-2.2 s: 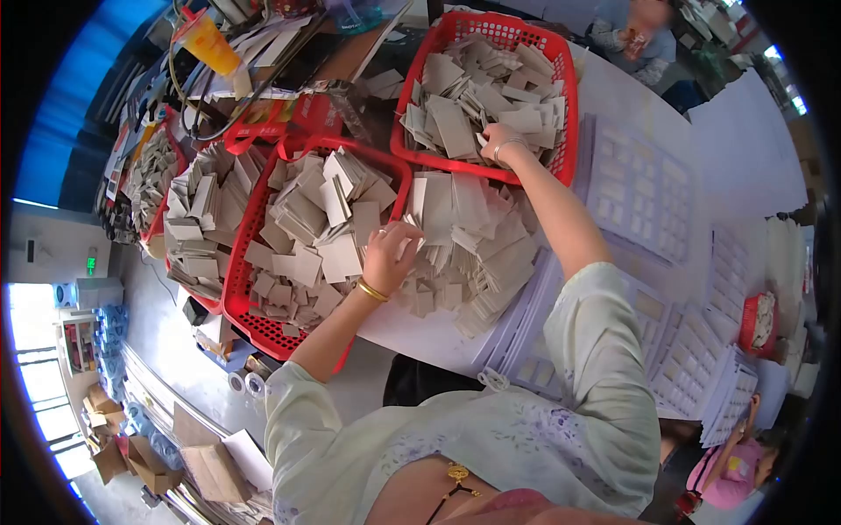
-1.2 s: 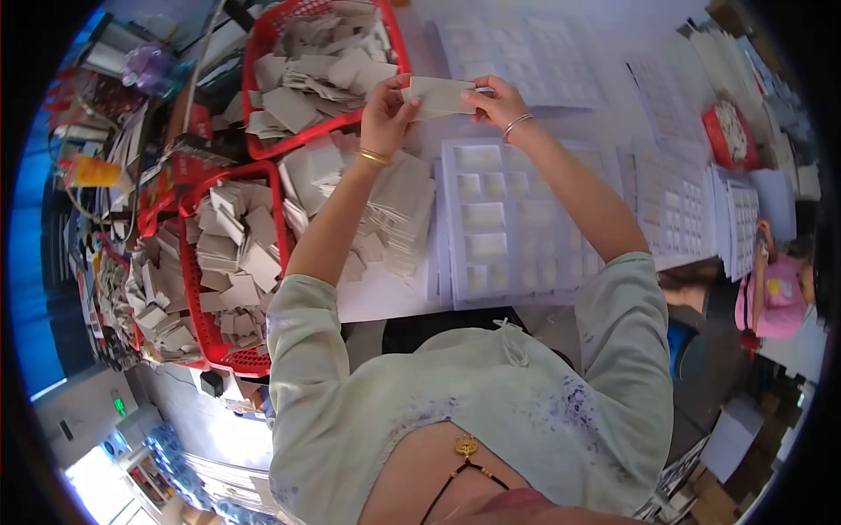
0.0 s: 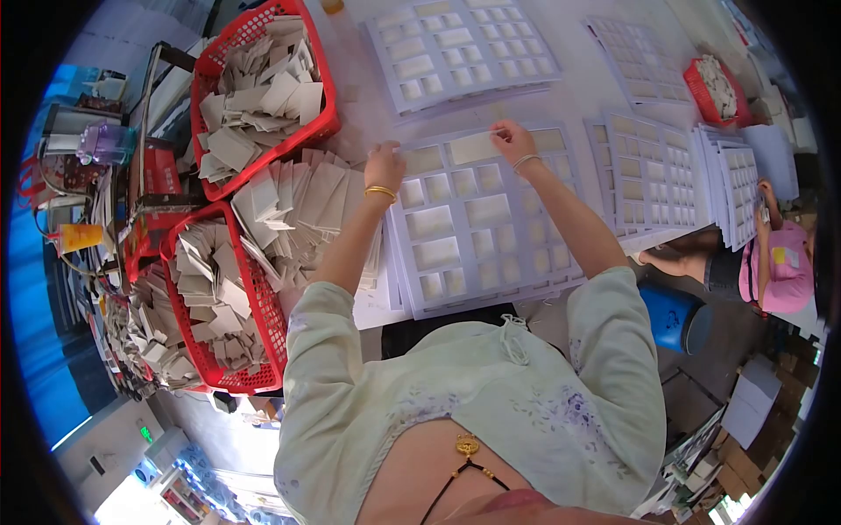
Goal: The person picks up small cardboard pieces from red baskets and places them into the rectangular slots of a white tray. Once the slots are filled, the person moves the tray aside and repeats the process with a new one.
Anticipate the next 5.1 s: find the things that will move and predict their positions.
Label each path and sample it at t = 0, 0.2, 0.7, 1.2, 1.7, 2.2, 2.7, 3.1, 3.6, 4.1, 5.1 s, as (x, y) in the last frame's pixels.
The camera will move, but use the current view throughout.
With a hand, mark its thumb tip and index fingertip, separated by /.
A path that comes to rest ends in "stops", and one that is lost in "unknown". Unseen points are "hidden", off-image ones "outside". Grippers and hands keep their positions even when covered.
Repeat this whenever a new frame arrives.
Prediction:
small cardboard piece: hidden hidden hidden hidden hidden hidden (225, 337) (337, 243) (407, 195) (412, 194) hidden
small cardboard piece: hidden hidden hidden hidden hidden hidden (247, 308) (418, 179) (447, 185) (437, 189) hidden
left hand: (401, 160)/(397, 147) (404, 169)/(404, 159) (384, 196)/(390, 188) (239, 319)/(234, 314) (262, 341)/(257, 338) (257, 342)/(256, 339) (220, 336)/(217, 329) (329, 238)/(326, 232) (404, 185)/(403, 180) (407, 190)/(409, 183) (213, 350)/(212, 345)
right hand: (492, 137)/(492, 131) (486, 139)/(485, 133) (474, 152)/(465, 153) (443, 148)/(436, 143) (253, 335)/(247, 334) (260, 334)/(257, 329) (251, 305)/(240, 299) (428, 179)/(432, 169) (455, 178)/(452, 171) (444, 181)/(438, 173) (412, 181)/(406, 174)

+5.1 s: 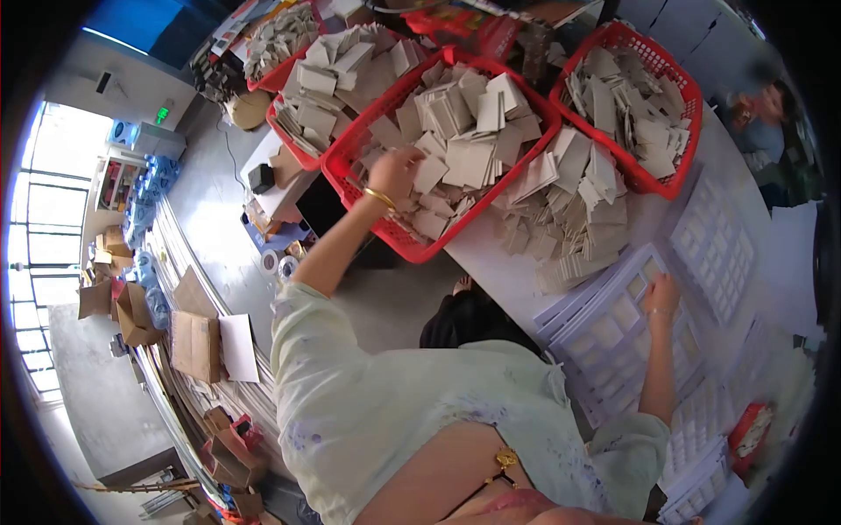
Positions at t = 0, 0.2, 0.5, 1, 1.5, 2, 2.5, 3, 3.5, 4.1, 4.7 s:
small cardboard piece: hidden hidden hidden hidden hidden (449, 208) (638, 295) (655, 315) stops
small cardboard piece: hidden hidden hidden hidden hidden (577, 262) (677, 343) (667, 333) (665, 333) hidden hidden
left hand: (419, 164)/(421, 160) (398, 181)/(400, 177) (417, 207)/(415, 201) (433, 237)/(434, 227) (437, 239)/(442, 222) (440, 213)/(442, 208) (641, 286)/(643, 284) (660, 305)/(660, 304) (660, 307)/(661, 307) (604, 300)/(610, 300) (432, 180)/(408, 172)
right hand: (653, 286)/(655, 279) (598, 222)/(599, 213) (442, 205)/(447, 199) (447, 207)/(447, 202) (449, 193)/(449, 189) (580, 270)/(586, 261) (680, 351)/(685, 348) (674, 334)/(676, 329) (671, 331)/(672, 327) (662, 339)/(663, 335) (654, 309)/(661, 298)

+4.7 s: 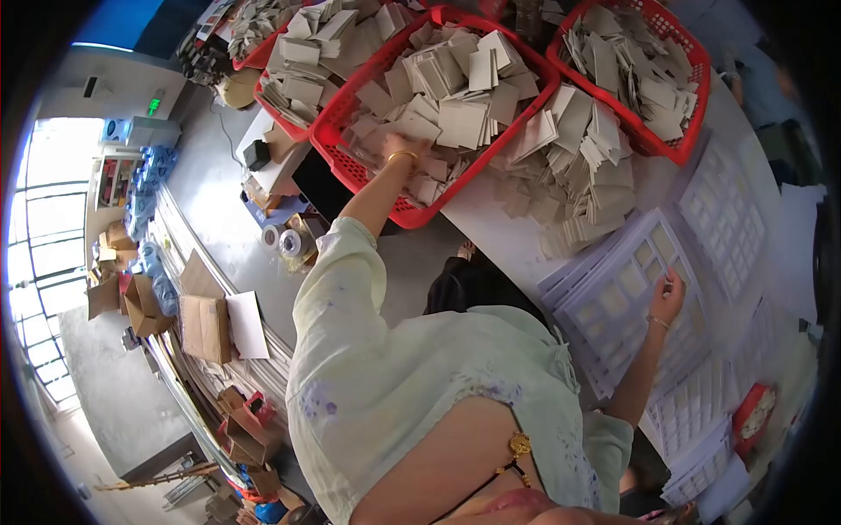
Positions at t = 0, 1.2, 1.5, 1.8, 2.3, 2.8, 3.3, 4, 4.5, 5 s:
rectangular cardboard piece: hidden (599, 305) (604, 304) (612, 287) (614, 298) stops
rectangular cardboard piece: hidden (608, 308) (643, 327) (656, 342) (643, 291) (630, 278) stops
small cardboard piece: hidden hidden hidden hidden hidden hidden hidden (529, 215) (591, 312) (588, 313)
small cardboard piece: hidden hidden hidden hidden hidden hidden hidden (570, 223) (602, 333) (597, 326)
left hand: (426, 143)/(401, 136) (588, 307)/(594, 295) (598, 292)/(604, 287) (609, 276)/(613, 273) (614, 287)/(622, 282) (578, 286)/(586, 285) (512, 205)/(524, 190) (525, 217)/(535, 204) (595, 305)/(604, 304) (596, 309)/(601, 308)
right hand: (662, 279)/(670, 267) (617, 311)/(621, 309) (641, 347)/(642, 348) (658, 354)/(668, 352) (656, 304)/(659, 301) (647, 287)/(650, 285) (592, 240)/(593, 231) (583, 231)/(588, 229) (617, 340)/(620, 336) (608, 328)/(610, 322)

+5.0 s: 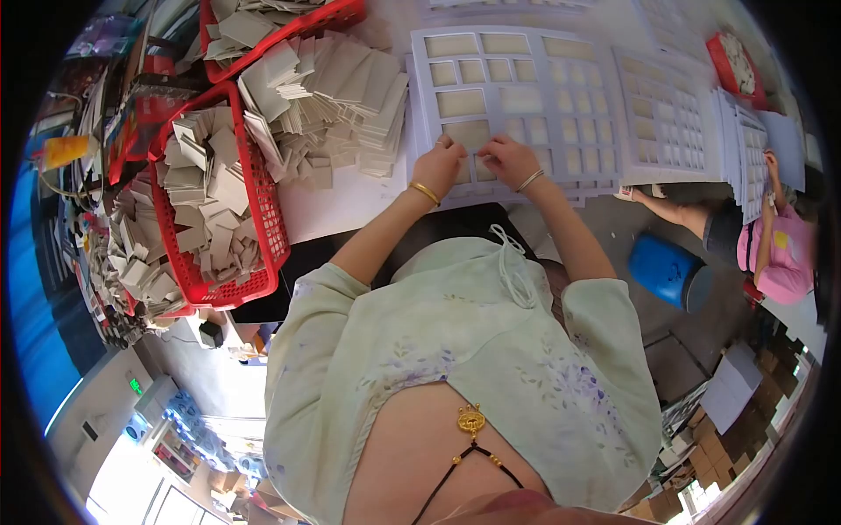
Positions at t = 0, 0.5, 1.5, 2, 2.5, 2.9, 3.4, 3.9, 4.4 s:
white slotted tray: (515, 112) (515, 112) (530, 106) (683, 120) (668, 110) stops
long cardboard piece: hidden hidden hidden hidden hidden hidden (358, 15) (574, 66) (565, 65)
left hand: (457, 162)/(460, 156) (446, 187)/(454, 179) (446, 197)/(429, 145) (448, 199)/(429, 145) (448, 197)/(425, 147) (399, 205)/(366, 175) (405, 192)/(378, 158) (455, 175)/(428, 137) (454, 172)/(429, 137)
right hand: (488, 160)/(483, 155) (492, 175)/(491, 172) (649, 167)/(643, 164) (757, 189)/(748, 197) (412, 12)/(419, 11) (259, 83)/(278, 42) (373, 26)/(379, 0) (608, 76)/(595, 52) (595, 67)/(589, 51)

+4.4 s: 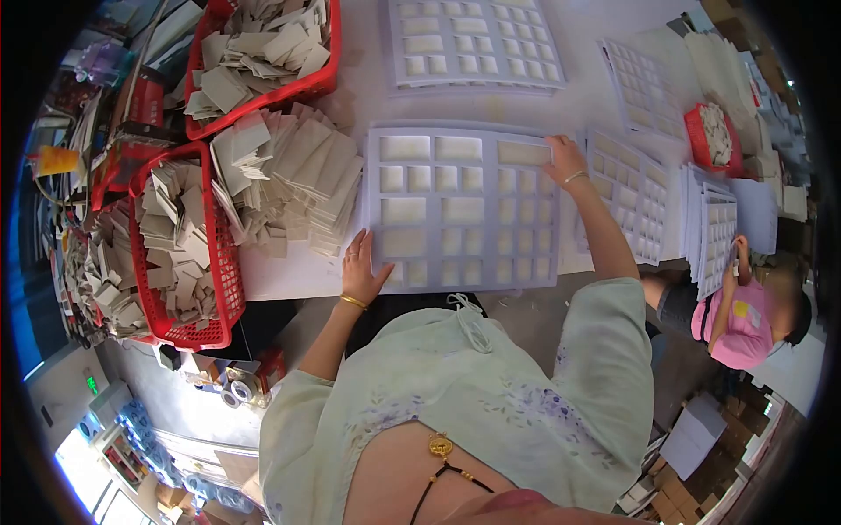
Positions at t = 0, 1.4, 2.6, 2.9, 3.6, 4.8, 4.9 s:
rectangular cardboard piece: hidden (316, 50) (459, 149) (457, 150) hidden hidden hidden
left hand: (390, 266)/(369, 231) (290, 52)/(283, 36) (392, 137)/(396, 132) (386, 138)/(392, 133) (301, 246)/(302, 238) (215, 314)/(214, 304) (212, 310)/(210, 301)
right hand: (549, 160)/(546, 143) (337, 47)/(334, 29) (480, 145)/(480, 137) (479, 148)/(481, 136) (465, 164)/(456, 157) (215, 290)/(214, 287) (205, 291)/(206, 286)

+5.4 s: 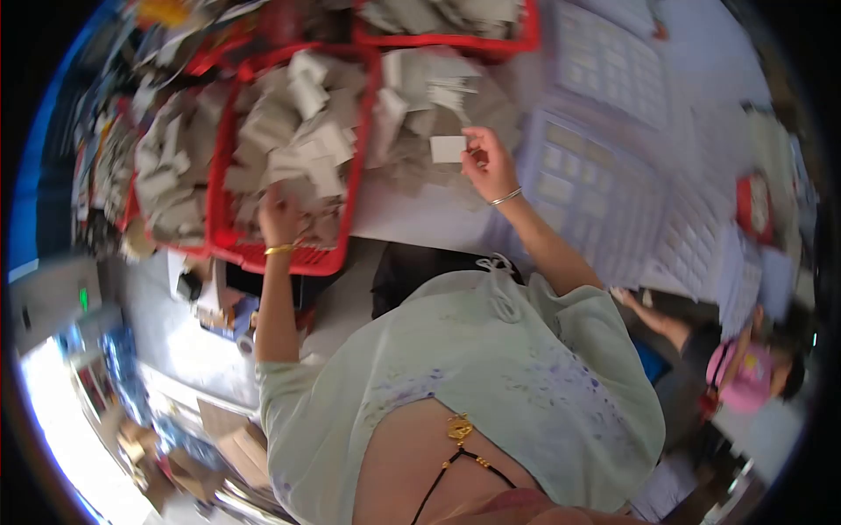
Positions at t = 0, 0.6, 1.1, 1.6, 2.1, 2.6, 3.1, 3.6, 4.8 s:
small cardboard piece: (448, 150) (549, 159) (551, 156) (546, 159) (551, 160) stops
small cardboard piece: hidden (534, 187) (522, 200) (516, 201) (527, 194) (560, 189) (579, 184) (574, 166) hidden
small cardboard piece: hidden (530, 187) (517, 202) (512, 203) (523, 194) (557, 190) (560, 182) (550, 185) (591, 174)
small cardboard piece: hidden (532, 186) (520, 201) (514, 202) (525, 195) (558, 190) (566, 178) (559, 184) (624, 179)
left hand: (291, 193)/(282, 182) (531, 187)/(525, 176) (520, 202)/(512, 191) (513, 203)/(506, 193) (525, 195)/(518, 185) (559, 190)/(552, 184) (560, 183)/(567, 182) (551, 184)/(547, 183) (590, 165)/(589, 163)
right hand: (465, 154)/(466, 137) (565, 160)/(566, 156) (560, 146)/(555, 144) (555, 149)/(549, 146) (560, 156)/(561, 150) (579, 183)/(575, 179) (588, 183)/(580, 176) (582, 164)/(579, 159) (634, 177)/(633, 173)

